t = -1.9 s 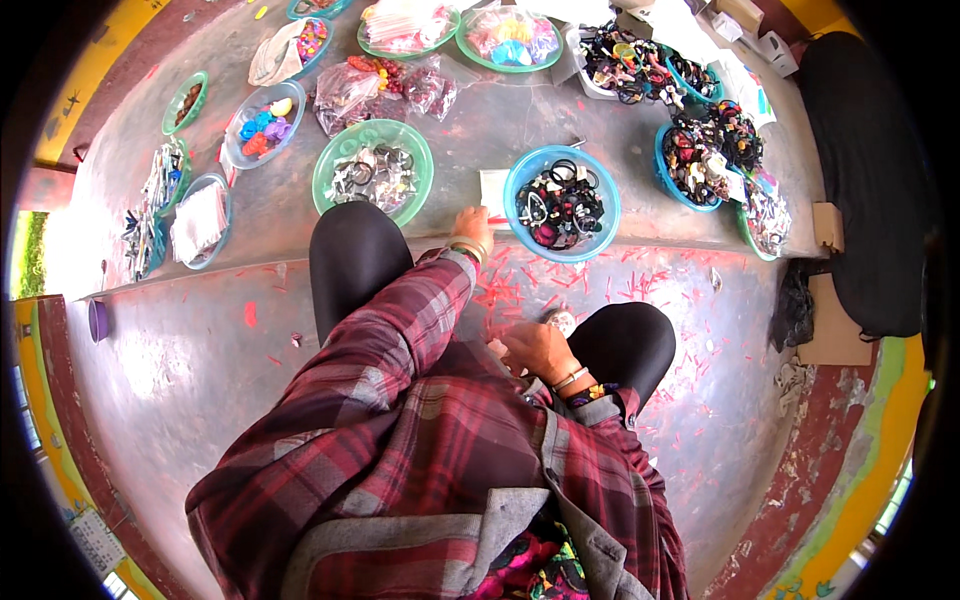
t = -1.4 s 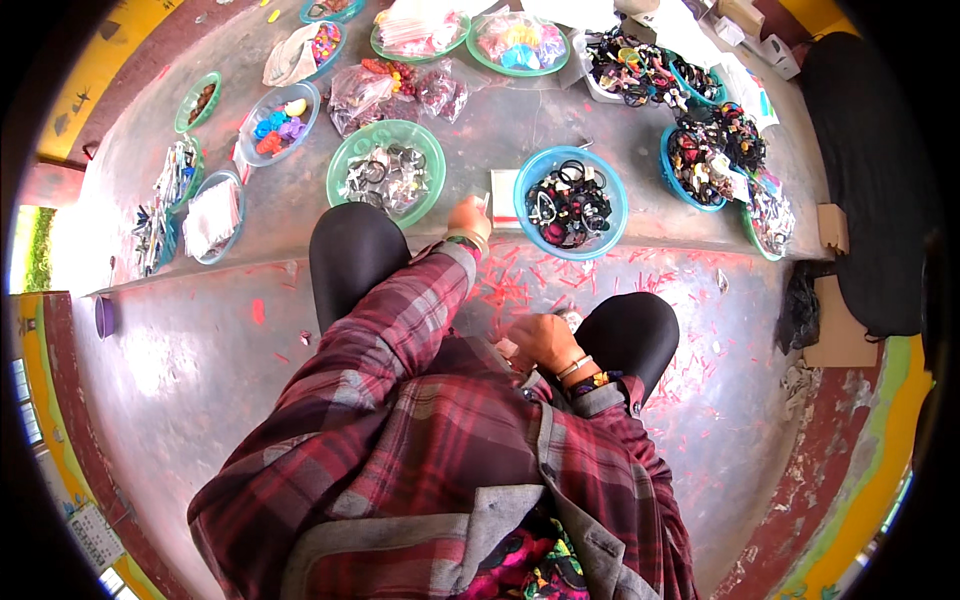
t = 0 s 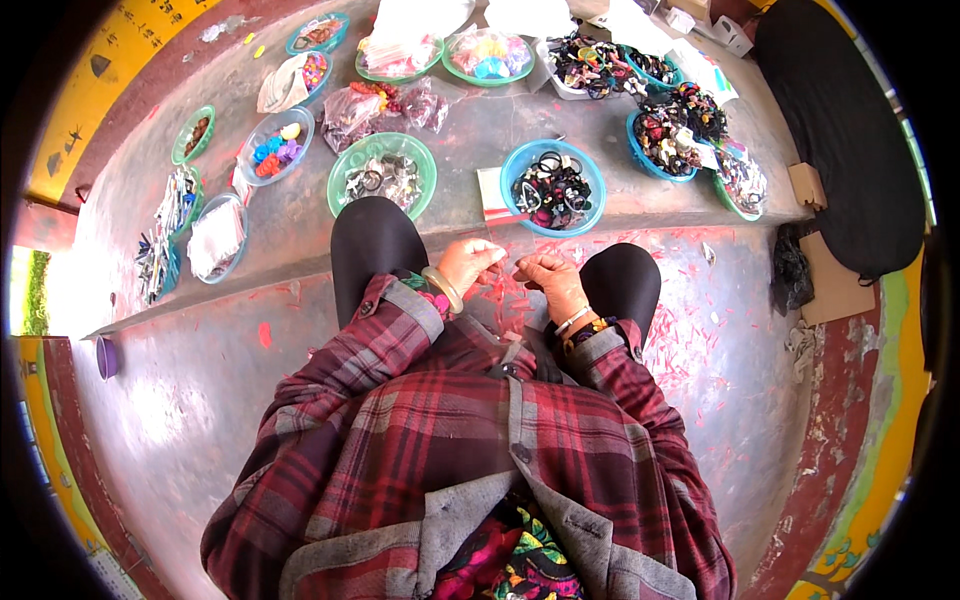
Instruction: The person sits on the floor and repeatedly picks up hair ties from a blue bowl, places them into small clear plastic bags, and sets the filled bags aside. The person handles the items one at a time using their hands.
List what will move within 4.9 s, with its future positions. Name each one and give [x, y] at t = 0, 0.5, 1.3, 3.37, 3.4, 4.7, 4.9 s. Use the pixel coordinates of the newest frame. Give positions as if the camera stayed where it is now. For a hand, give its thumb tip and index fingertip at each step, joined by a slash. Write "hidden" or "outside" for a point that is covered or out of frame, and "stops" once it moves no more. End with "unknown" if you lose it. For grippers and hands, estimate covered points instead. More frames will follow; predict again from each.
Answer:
right hand: [527, 262]/[520, 264] [511, 279]/[515, 261] [522, 275]/[516, 278] unknown

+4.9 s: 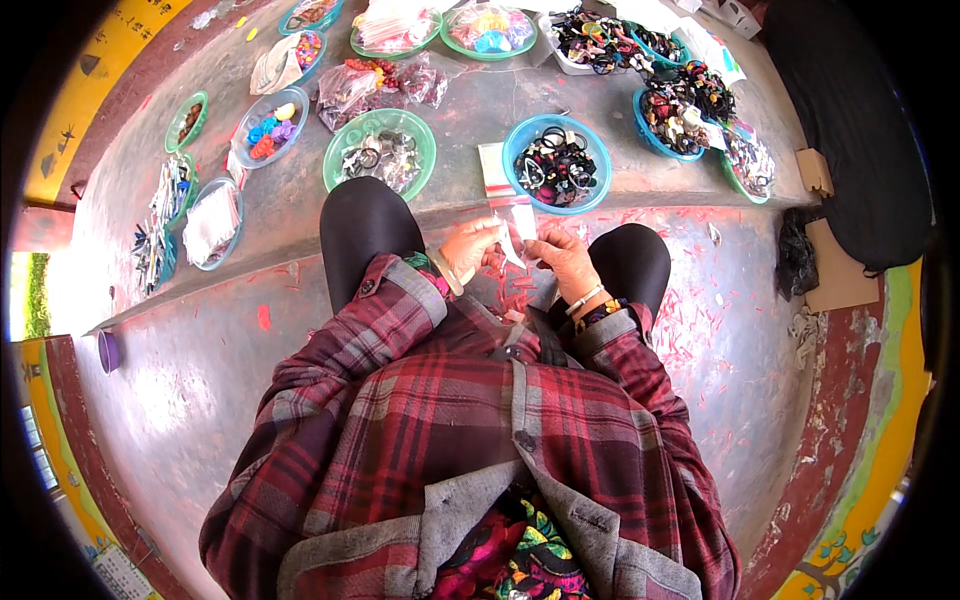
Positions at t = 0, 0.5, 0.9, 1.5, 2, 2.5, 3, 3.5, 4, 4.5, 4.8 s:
small clear plastic bag: [516, 231] [518, 231] [522, 235] [515, 246] [515, 252] [514, 249] [514, 251] [513, 252] [512, 255] stops
left hand: [503, 226]/[514, 230] [505, 231]/[512, 236] [508, 236]/[513, 235] [511, 237]/[516, 236] [511, 243]/[514, 242] [508, 249]/[512, 246] [506, 255]/[510, 249] [506, 255]/[510, 252] [507, 258]/[508, 258] stops
right hand: [533, 242]/[531, 245] [530, 247]/[530, 251] [527, 253]/[530, 253] [523, 256]/[527, 256] [520, 256]/[519, 253] [536, 245]/[533, 226] [528, 251]/[526, 239] [524, 255]/[522, 247] [520, 257]/[519, 249] [524, 250]/[521, 249] [519, 258]/[512, 253]

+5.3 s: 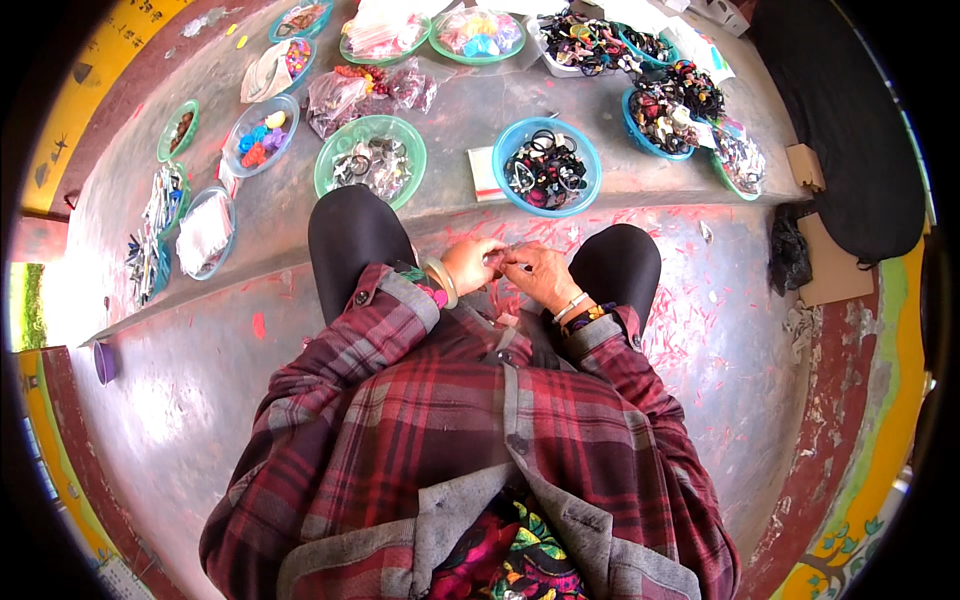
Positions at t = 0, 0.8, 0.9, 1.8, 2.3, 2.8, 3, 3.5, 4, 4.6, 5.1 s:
small clear plastic bag: [498, 264] [496, 253] [502, 252] [480, 239] [485, 236] [485, 238] [487, 239] [490, 237] [485, 233] [492, 241] [497, 245]
black hair tie with pale ornament: hidden hidden hidden hidden hidden hidden [533, 151] [552, 142] [554, 195] [516, 221] [504, 228]
left hand: [495, 270]/[504, 251] [493, 257]/[504, 245] [497, 251]/[506, 240] [471, 223]/[481, 226] [473, 232]/[481, 234] [472, 238]/[479, 238] [473, 238]/[481, 238] [483, 233]/[490, 235] [474, 235]/[482, 237] [487, 240]/[493, 246] [489, 240]/[494, 249]
right hand: [508, 268]/[503, 261] [515, 261]/[503, 243] [518, 258]/[505, 233] [503, 238]/[485, 205] [545, 147]/[542, 153] [536, 147]/[533, 153] [530, 149]/[526, 155] [563, 148]/[566, 144] [577, 198]/[576, 195] [534, 226]/[535, 209] [522, 234]/[521, 223]

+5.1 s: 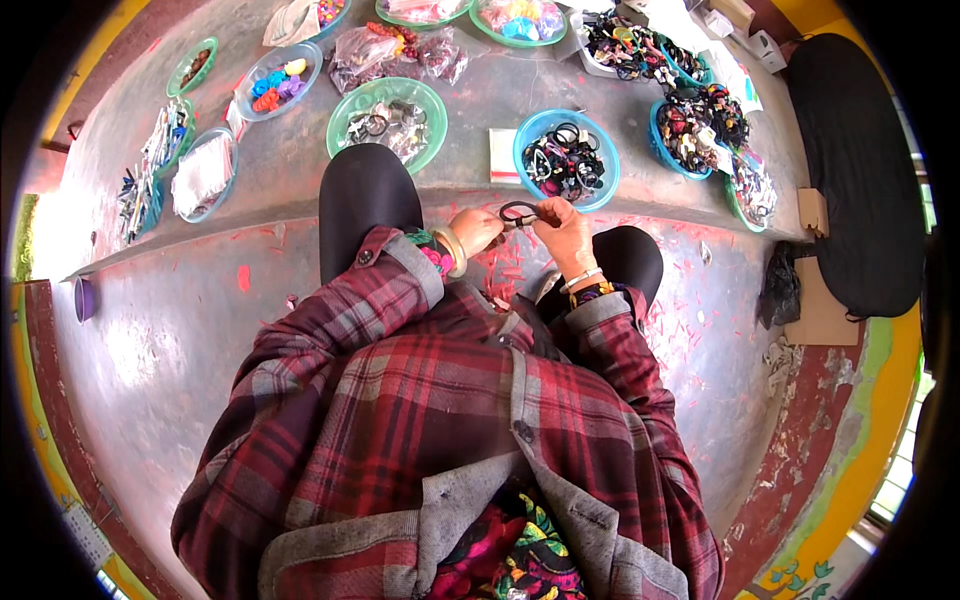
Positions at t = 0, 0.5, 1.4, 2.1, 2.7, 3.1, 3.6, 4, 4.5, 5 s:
black hair tie with pale ornament: [518, 214] [520, 222] [517, 238] [514, 231] [514, 231] [515, 229] [515, 230] [511, 226] [512, 229] [512, 235]
left hand: [499, 223]/[501, 233] [501, 224]/[498, 233] [507, 250]/[523, 235] [512, 252]/[532, 229] [517, 249]/[528, 227] [519, 249]/[532, 226] [515, 242]/[530, 215] [519, 238]/[527, 224] [516, 233]/[526, 217] [513, 215]/[525, 217]
right hand: [535, 223]/[536, 212] [538, 231]/[539, 224] [532, 243]/[536, 236] [534, 233]/[537, 227] [532, 230]/[537, 229] [534, 229]/[538, 228] [527, 227]/[534, 230] [526, 229]/[528, 224] stops

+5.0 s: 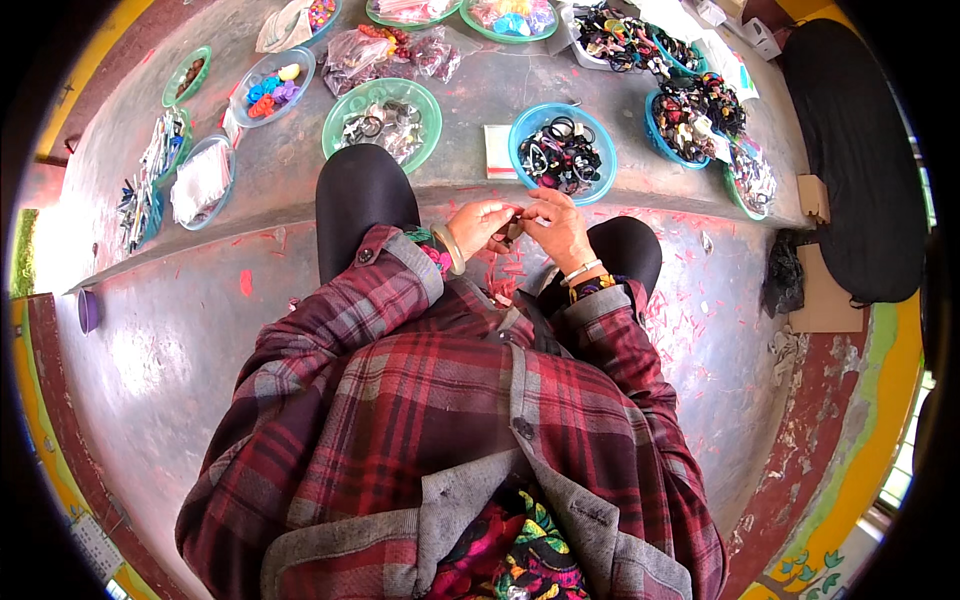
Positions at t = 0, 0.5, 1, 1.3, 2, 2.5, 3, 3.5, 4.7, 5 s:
small clear plastic bag: [507, 225] [504, 226] [500, 224] [501, 225] [514, 215] [512, 213] [507, 205] [507, 205] [511, 219] [510, 217]
left hand: [509, 210]/[522, 212] [505, 203]/[519, 204] [495, 192]/[509, 192] [493, 190]/[508, 189] [501, 204]/[510, 205] [500, 198]/[512, 201] [488, 189]/[497, 192] [486, 188]/[497, 190] [498, 197]/[511, 197] [498, 198]/[511, 195]
right hand: [525, 224]/[526, 217] [517, 228]/[512, 214] [529, 214]/[528, 194] [517, 220]/[518, 215] [533, 203]/[531, 206] [536, 202]/[530, 206] [529, 206]/[525, 207] [527, 209]/[524, 214] [538, 202]/[533, 203] [539, 203]/[534, 207]

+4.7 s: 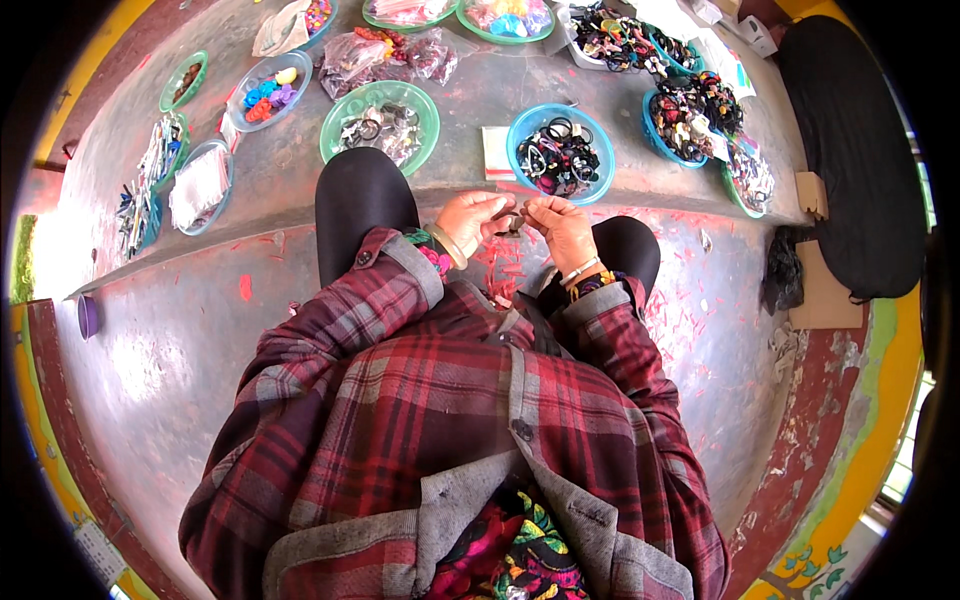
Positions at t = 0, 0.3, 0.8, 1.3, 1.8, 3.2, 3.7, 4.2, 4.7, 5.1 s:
left hand: [496, 198]/[509, 199] [497, 200]/[510, 197] [498, 203]/[507, 201] [506, 228]/[511, 227] [500, 235]/[505, 232] [501, 239]/[507, 237] [504, 230]/[510, 229] [505, 214]/[512, 213] stops
right hand: [536, 203]/[532, 204] [537, 205]/[533, 208] [535, 205]/[534, 195] [515, 224]/[518, 223] [512, 231]/[517, 231] [513, 235]/[517, 233] [518, 224]/[519, 220] [521, 219]/[516, 208] stops

